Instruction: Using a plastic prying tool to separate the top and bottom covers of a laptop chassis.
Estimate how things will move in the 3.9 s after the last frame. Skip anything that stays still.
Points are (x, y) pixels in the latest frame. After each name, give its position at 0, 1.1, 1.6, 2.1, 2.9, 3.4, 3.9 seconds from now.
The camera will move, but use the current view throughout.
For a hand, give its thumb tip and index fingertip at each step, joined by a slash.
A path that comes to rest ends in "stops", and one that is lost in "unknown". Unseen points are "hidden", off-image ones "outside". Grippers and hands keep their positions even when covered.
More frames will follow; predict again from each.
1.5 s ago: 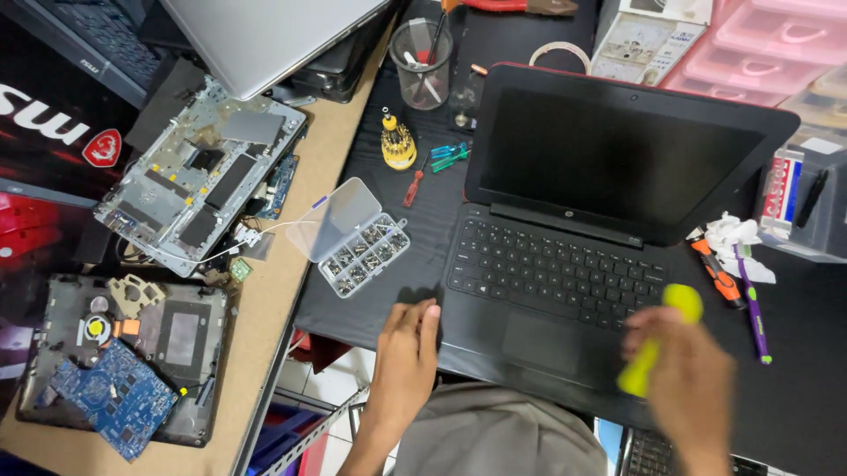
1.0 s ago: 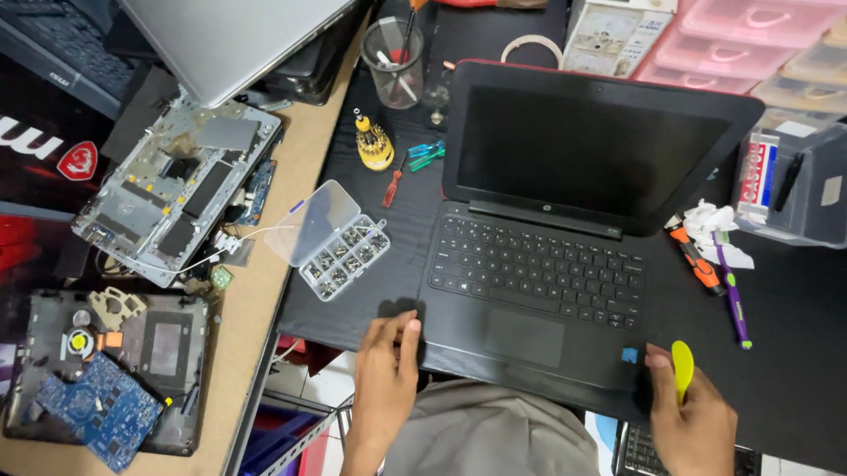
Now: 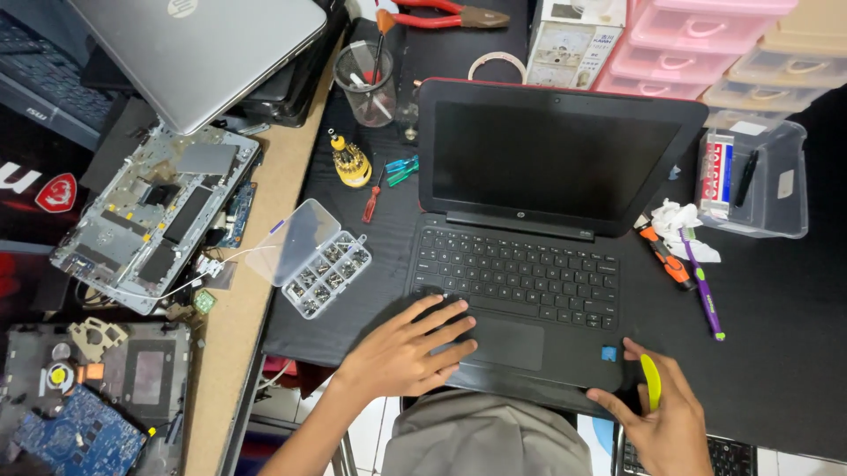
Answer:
yellow plastic prying tool: (651, 394) (680, 413) (673, 412) (656, 412) (673, 385) (693, 351) (486, 202)
left hand: (460, 365)/(473, 347) (617, 397)/(610, 376) (619, 391)/(670, 382) (622, 384)/(649, 392) (549, 373)/(566, 377) (473, 363)/(433, 312) (467, 361)/(410, 315)
right hand: (596, 394)/(625, 345) (623, 391)/(660, 348) (623, 400)/(651, 346) (614, 392)/(626, 397) (627, 376)/(632, 340) (647, 363)/(648, 323) (436, 229)/(427, 227)

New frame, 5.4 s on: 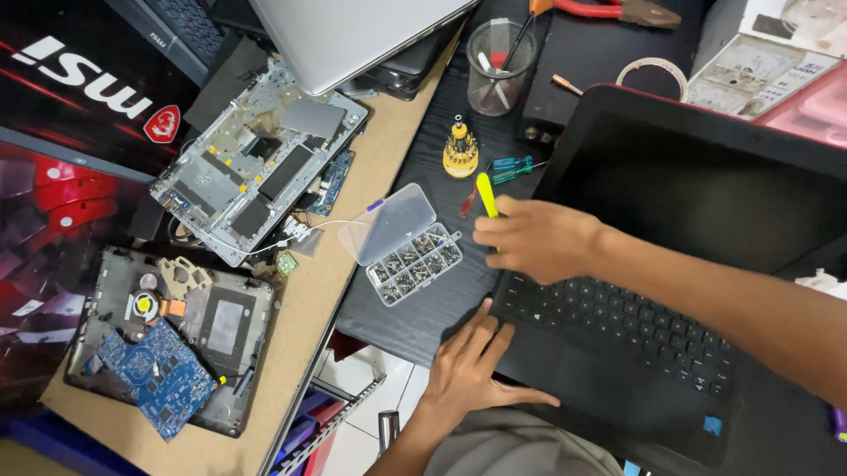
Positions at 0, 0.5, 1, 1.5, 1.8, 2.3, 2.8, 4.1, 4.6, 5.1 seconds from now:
yellow plastic prying tool: (494, 216) (494, 202) (484, 193) (480, 202) (482, 206) (487, 196) (734, 276) (789, 452) (811, 445) outside
black and red HP laptop: (635, 284) (635, 284) (635, 284) (635, 284) (635, 284) (635, 284) (635, 284) (626, 270) (626, 269) (639, 269)
left hand: (562, 402)/(511, 332) (567, 399)/(513, 328) (567, 396)/(516, 328) (569, 400)/(517, 328) (571, 401)/(519, 327) (566, 399)/(516, 326) (561, 403)/(505, 314) (544, 389)/(486, 312) (552, 383)/(506, 307) (529, 330)/(523, 318)
right hand: (515, 263)/(507, 256) (494, 259)/(512, 252) (487, 252)/(505, 242) (488, 261)/(506, 251) (483, 257)/(507, 255) (477, 249)/(504, 247) (631, 302)/(695, 295) (675, 429)/(696, 418) (691, 419)/(708, 412) (740, 392)/(760, 383)

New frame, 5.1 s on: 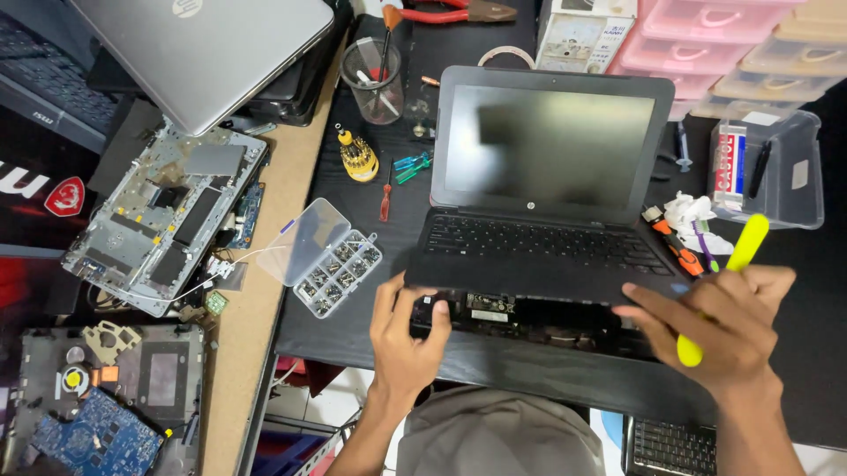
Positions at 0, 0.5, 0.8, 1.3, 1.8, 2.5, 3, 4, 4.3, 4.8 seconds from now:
yellow plastic prying tool: (723, 290) (741, 261) (745, 253) (747, 253) (744, 256) (708, 320) (652, 370) (686, 315) (690, 280) (690, 237)
black and red HP laptop: (532, 227) (535, 225) (536, 225) (534, 225) (535, 225) (530, 230) (528, 233) (491, 224) (478, 237) (477, 264)
left hand: (437, 301)/(433, 293) (439, 288)/(431, 294) (443, 286)/(430, 291) (447, 294)/(430, 289) (446, 300)/(429, 289) (415, 306)/(409, 300) (407, 181)/(385, 147) (351, 200)/(364, 193) (340, 280)/(355, 286) (369, 364)/(371, 359)
right hand: (615, 307)/(627, 294) (630, 281)/(644, 269) (633, 271)/(647, 257) (631, 268)/(646, 258) (634, 273)/(649, 258) (605, 331)/(621, 317) (574, 370)/(586, 359) (625, 314)/(615, 299) (646, 276)/(623, 264) (677, 238)/(617, 227)

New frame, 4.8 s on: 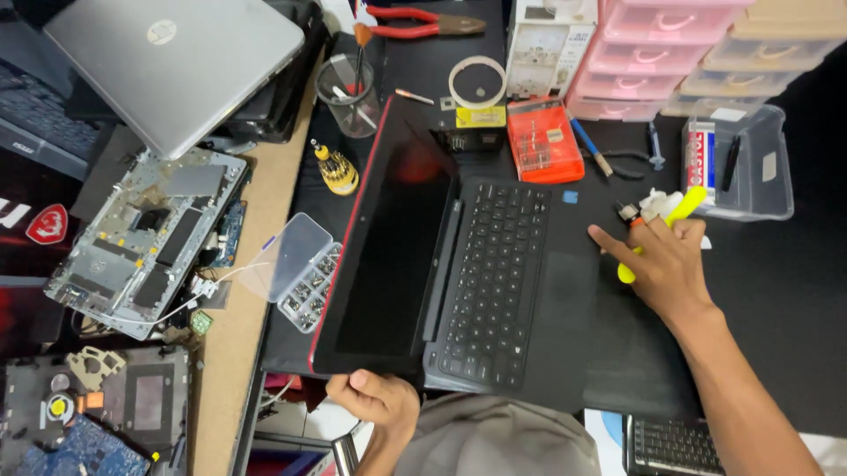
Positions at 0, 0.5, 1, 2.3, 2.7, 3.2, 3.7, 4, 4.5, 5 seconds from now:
yellow plastic prying tool: (663, 234) (673, 285) (665, 425) (612, 354) (596, 354) (617, 344) (650, 323) (659, 327) (652, 305) (647, 292)
left hand: (353, 377)/(357, 372) (525, 415)/(528, 397) (564, 424)/(583, 388) (570, 426)/(580, 372) (578, 372)/(568, 343) (562, 338)/(569, 328) (552, 196)/(541, 181) (539, 186)/(536, 184) (539, 183)/(538, 189) (552, 185)/(545, 185)
right hand: (652, 235)/(592, 228) (594, 282)/(616, 286) (618, 450)/(634, 405) (594, 353)/(592, 348) (598, 353)/(598, 361) (618, 342)/(616, 345) (631, 278)/(617, 264) (633, 276)/(623, 265) (614, 252)/(603, 244) (611, 238)/(599, 237)

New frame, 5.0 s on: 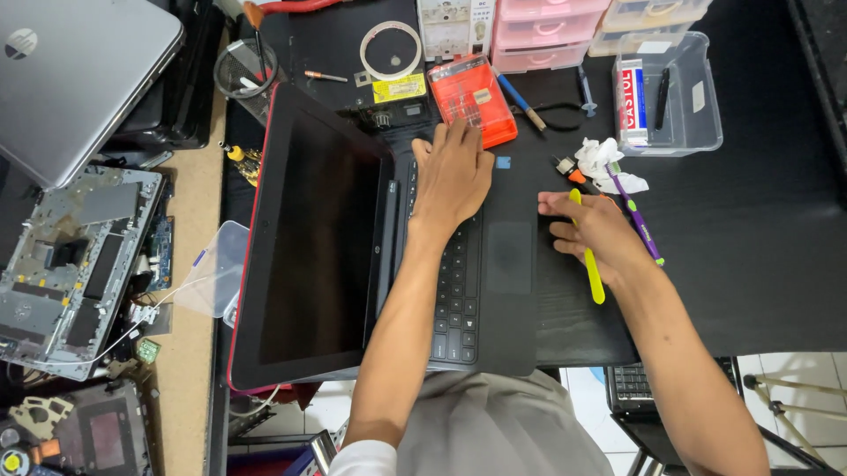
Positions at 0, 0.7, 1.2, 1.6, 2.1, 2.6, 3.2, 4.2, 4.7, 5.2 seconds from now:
yellow plastic prying tool: (588, 247) (607, 383) (552, 419) (526, 412) (499, 411) (513, 410) (508, 419) (496, 425) (518, 428) (525, 428)
black and red HP laptop: (401, 253) (399, 254) (392, 252) (386, 250) stops
left hand: (485, 151)/(479, 151) (540, 155)/(487, 165) (519, 136)/(481, 152) (507, 134)/(468, 146) (510, 133)/(467, 143) (503, 142)/(470, 140) (428, 375)/(385, 408) (425, 362)/(330, 386) (412, 365)/(323, 396) (472, 353)/(482, 341)
right hand: (546, 199)/(537, 199) (570, 321)/(552, 336) (549, 396)/(517, 407) (515, 383)/(495, 409) (480, 377)/(468, 411) (484, 371)/(483, 400) (483, 371)/(479, 396) (470, 377)/(471, 423) (499, 380)/(497, 423) (505, 380)/(502, 423)

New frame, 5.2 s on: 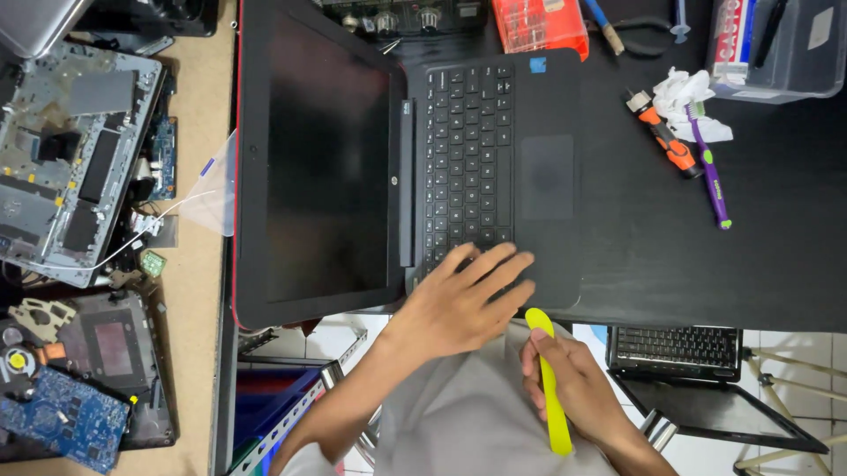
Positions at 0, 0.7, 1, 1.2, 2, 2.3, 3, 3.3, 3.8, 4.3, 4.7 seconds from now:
yellow plastic prying tool: (551, 382) (583, 384) (588, 383) (554, 383) (479, 368) (476, 360) (475, 360) (475, 363) (484, 378) (641, 330) (658, 344)
black and red HP laptop: (420, 181) (421, 182) (423, 182) (422, 182) (393, 187) (393, 187) (410, 183) (405, 186) (429, 200) stops
left hand: (509, 301)/(522, 290) (559, 304)/(577, 297) (574, 305)/(588, 294) (576, 294)/(583, 289) (587, 334)/(596, 284) (206, 341)/(62, 337) (361, 278)/(359, 255) (374, 290)/(375, 273) (401, 301)/(411, 296) (543, 326)/(564, 306) (593, 322)/(599, 272)
right hand: (534, 332)/(526, 375) (571, 330)/(558, 373) (572, 332)/(560, 376) (533, 330)/(524, 369) (460, 323)/(441, 359) (447, 311)/(438, 355) (444, 310)/(445, 353) (441, 319)/(444, 359) (454, 335)/(463, 382) (651, 276)/(613, 311) (658, 293)/(624, 318)

